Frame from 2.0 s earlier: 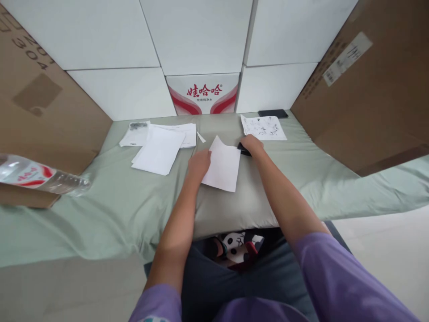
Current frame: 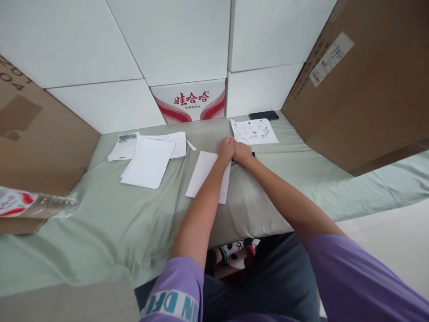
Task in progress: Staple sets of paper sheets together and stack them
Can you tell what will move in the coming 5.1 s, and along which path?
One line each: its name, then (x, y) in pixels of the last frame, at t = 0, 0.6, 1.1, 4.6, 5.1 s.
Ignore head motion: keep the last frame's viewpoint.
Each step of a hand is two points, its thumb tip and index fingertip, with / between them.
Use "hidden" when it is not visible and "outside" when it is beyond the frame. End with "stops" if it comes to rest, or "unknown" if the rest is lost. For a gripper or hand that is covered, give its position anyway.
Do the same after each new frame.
set of white paper sheets: (208, 176) (208, 176) (212, 181) (255, 126) (255, 131)
left hand: (231, 139)/(236, 143) (228, 140)/(232, 144) (226, 149)/(227, 149) (186, 149)/(187, 156) (186, 149)/(186, 156)
right hand: (230, 151)/(231, 148) (230, 151)/(229, 148) (232, 147)/(230, 151) (267, 132)/(264, 138) (264, 137)/(265, 136)

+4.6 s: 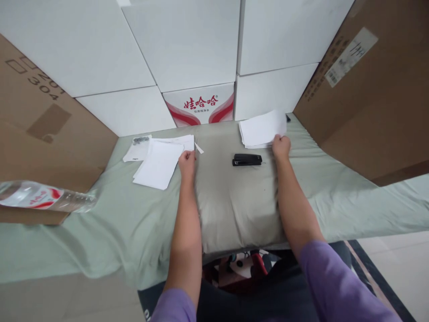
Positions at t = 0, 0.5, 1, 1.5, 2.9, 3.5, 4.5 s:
set of white paper sheets: (263, 129) (264, 134) (261, 136) (257, 140) stops
set of white paper sheets: (159, 164) (159, 164) (159, 164) (157, 162) (208, 150) (203, 154) (193, 149)
left hand: (194, 152)/(194, 158) (193, 152)/(194, 158) (192, 151)/(193, 158) (178, 162)/(167, 158) (177, 168)/(169, 162) (171, 159)/(173, 160) (179, 156)/(179, 161)

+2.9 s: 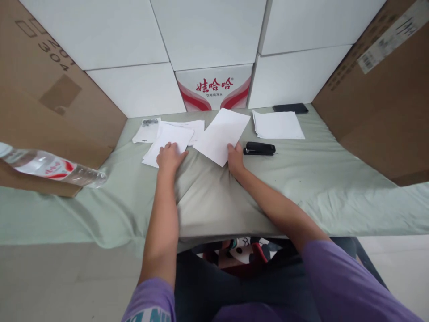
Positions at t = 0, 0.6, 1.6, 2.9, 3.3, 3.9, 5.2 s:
set of white paper sheets: (222, 136) (216, 139) (209, 131) (223, 151) (227, 146) (229, 168) (254, 177)
left hand: (187, 153)/(179, 147) (183, 142)/(184, 144) (193, 139)/(192, 145) (207, 148)/(205, 146) (210, 151)/(209, 154) (210, 157)/(208, 160) (224, 167)/(220, 173)
right hand: (228, 142)/(227, 137) (224, 141)/(222, 139) (225, 149)/(223, 142) (238, 150)/(237, 150) (243, 147)/(243, 147) (243, 155)/(243, 159) (257, 159)/(261, 159)

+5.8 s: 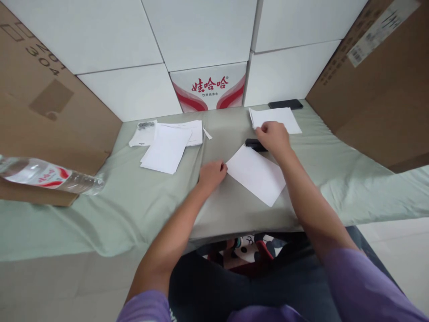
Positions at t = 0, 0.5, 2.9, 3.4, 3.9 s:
black stapler: (255, 145) (251, 148) (271, 145) stops
left hand: (224, 165)/(222, 171) (223, 164)/(221, 169) (254, 128)/(259, 134) (251, 129)/(256, 134) (247, 132)/(246, 128)
right hand: (259, 130)/(260, 136) (245, 136)/(249, 142) (235, 141)/(237, 138) unknown

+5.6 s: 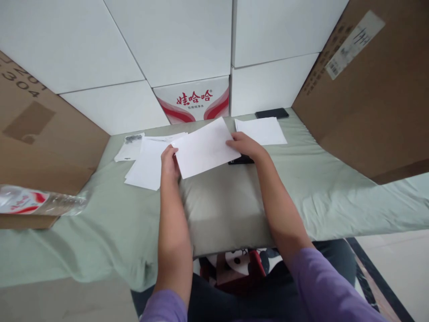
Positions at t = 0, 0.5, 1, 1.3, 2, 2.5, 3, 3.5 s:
set of white paper sheets: (204, 148) (264, 128) (264, 124) (260, 127) (259, 133) stops
set of white paper sheets: (146, 164) (146, 164) (146, 164) (146, 164) (146, 164) (146, 164) (151, 159) (185, 153)
left hand: (178, 150)/(177, 149) (192, 155)/(192, 151) (200, 157)/(201, 154) (201, 157)/(201, 155) (194, 154)/(195, 152) (173, 161)/(167, 151) (167, 160)/(167, 157) (196, 153)/(198, 153)
right hand: (228, 141)/(225, 143) (288, 129)/(283, 129) (289, 119)/(283, 122) (285, 123)/(280, 125) (283, 119)/(291, 112) (204, 168)/(203, 167) (203, 170)/(203, 171) (206, 163)/(204, 158)

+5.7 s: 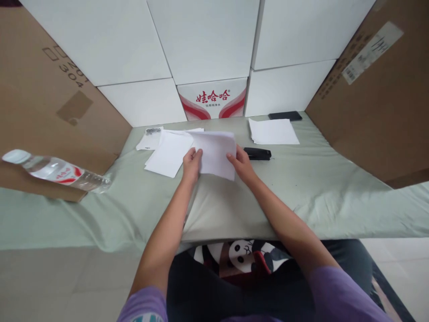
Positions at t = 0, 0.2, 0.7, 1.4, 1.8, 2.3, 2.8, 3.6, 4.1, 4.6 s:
set of white paper sheets: (213, 154) (201, 135) (218, 152) (218, 151) (219, 150) (221, 151) (220, 155) (227, 162) (228, 159) (235, 178)
right hand: (227, 153)/(225, 149) (224, 155)/(223, 149) (236, 152)/(238, 156) (237, 154)/(239, 159) (240, 147)/(240, 152) (241, 144)/(238, 144) (240, 149)/(238, 153) (245, 161)/(245, 165) (243, 162)/(243, 165) (249, 163)/(244, 163)

